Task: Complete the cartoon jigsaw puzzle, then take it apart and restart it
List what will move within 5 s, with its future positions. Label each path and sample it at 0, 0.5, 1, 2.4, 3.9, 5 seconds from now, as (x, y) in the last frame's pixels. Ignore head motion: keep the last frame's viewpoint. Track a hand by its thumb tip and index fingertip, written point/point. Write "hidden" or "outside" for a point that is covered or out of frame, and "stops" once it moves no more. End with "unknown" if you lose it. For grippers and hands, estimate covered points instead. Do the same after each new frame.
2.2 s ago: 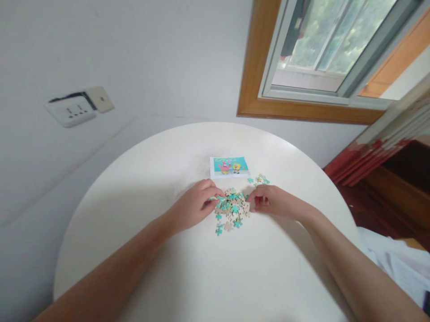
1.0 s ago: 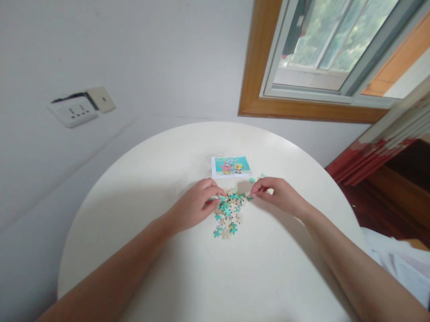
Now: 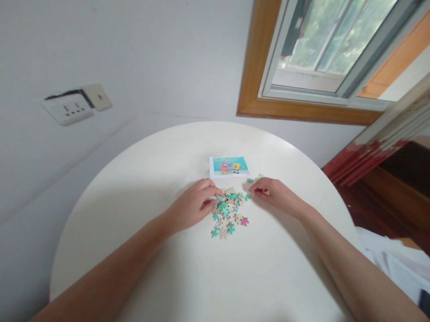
turquoise puzzle piece: hidden hidden hidden (237, 202) (260, 182) hidden
right hand: (258, 193)/(249, 194) (249, 202)/(244, 199) (247, 198)/(240, 200) (243, 204)/(237, 204) (264, 185)/(257, 184) (257, 177)/(256, 181)

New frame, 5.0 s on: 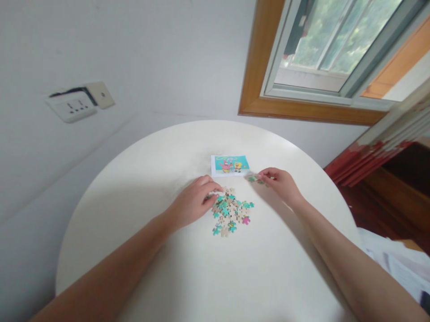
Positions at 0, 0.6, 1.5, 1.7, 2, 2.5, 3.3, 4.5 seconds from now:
left hand: (216, 196)/(222, 193) (213, 195)/(221, 192) (215, 196)/(222, 193) (214, 194)/(220, 191) (214, 193)/(219, 190) (214, 193)/(220, 191) (204, 189)/(211, 188) (224, 196)/(225, 202)
right hand: (258, 176)/(257, 180) (257, 179)/(251, 179) (244, 190)/(239, 188) (240, 193)/(233, 188) (239, 194)/(234, 193) (238, 195)/(235, 194) (242, 188)/(235, 187) (233, 196)/(231, 200)

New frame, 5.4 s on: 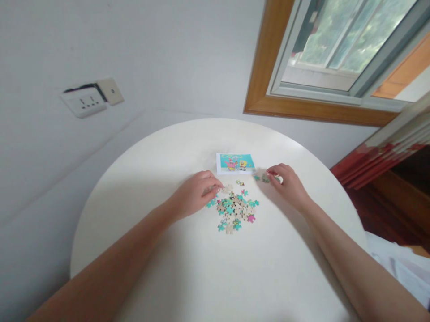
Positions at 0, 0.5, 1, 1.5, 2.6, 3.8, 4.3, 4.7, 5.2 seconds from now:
left hand: (217, 189)/(223, 189) (223, 207)/(229, 200) (218, 200)/(227, 197) (224, 217)/(230, 202) (212, 195)/(217, 196) (212, 193)/(212, 196) (204, 186)/(202, 188) (215, 195)/(223, 193) (216, 197)/(225, 197)
right hand: (269, 176)/(265, 176) (240, 215)/(232, 206) (240, 225)/(233, 215) (242, 208)/(235, 201) (244, 214)/(236, 213) (234, 207)/(223, 199) (236, 204)/(228, 202) (237, 213)/(228, 213) (248, 203)/(236, 200)

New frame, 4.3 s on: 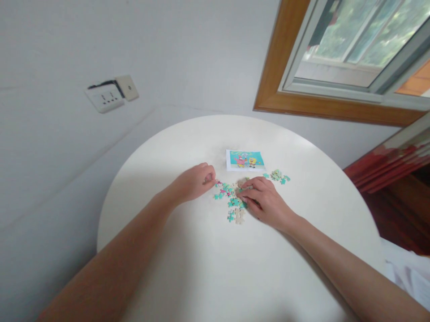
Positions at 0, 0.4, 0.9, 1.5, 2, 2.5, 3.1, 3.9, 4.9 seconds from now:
turquoise puzzle piece: hidden hidden hidden hidden hidden (242, 197) (279, 171) hidden hidden
left hand: (214, 180)/(212, 182) (224, 189)/(232, 188) (226, 192)/(234, 192) (238, 204)/(240, 199) (235, 201)/(239, 199) (237, 196)/(241, 193) (229, 186)/(236, 182) (229, 191)/(238, 192) (234, 198)/(239, 196)
right hand: (246, 199)/(237, 197) (247, 208)/(237, 207) (257, 199)/(245, 196) (252, 209)/(248, 203) (253, 202)/(246, 199) (247, 201)/(243, 202) (279, 172)/(277, 175) (260, 201)/(253, 199) (246, 206)/(246, 200)

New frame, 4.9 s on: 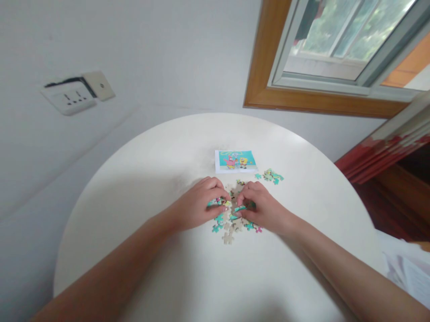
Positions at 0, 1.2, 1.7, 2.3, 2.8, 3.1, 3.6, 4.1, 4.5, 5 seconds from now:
turquoise puzzle piece: hidden hidden (235, 197) (250, 184) hidden hidden hidden hidden hidden hidden
left hand: (224, 207)/(230, 203) (227, 202)/(226, 203) (226, 200)/(229, 199) (224, 195)/(229, 190) (217, 190)/(225, 189) (218, 201)/(224, 199) (224, 208)/(226, 200) (218, 204)/(223, 200) (224, 202)/(227, 198) (221, 203)/(220, 202)
right hand: (237, 213)/(237, 207) (277, 166)/(274, 167) (237, 197)/(240, 210) (254, 183)/(254, 189) (281, 165)/(281, 173) (246, 206)/(236, 205) (244, 203)/(235, 197) (238, 203)/(237, 198) (245, 192)/(241, 196) (234, 204)/(232, 196)

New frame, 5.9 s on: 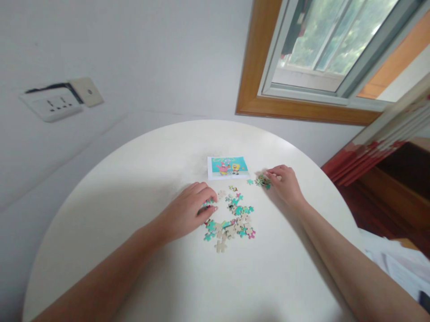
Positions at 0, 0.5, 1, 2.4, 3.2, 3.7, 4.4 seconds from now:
turquoise puzzle piece: hidden hidden hidden (233, 211) (251, 183) hidden hidden
right hand: (268, 173)/(266, 175) (237, 215)/(233, 205) (236, 211)/(230, 205) (238, 210)/(237, 209) (257, 185)/(251, 186) (242, 204)/(235, 196) (235, 206)/(236, 201)

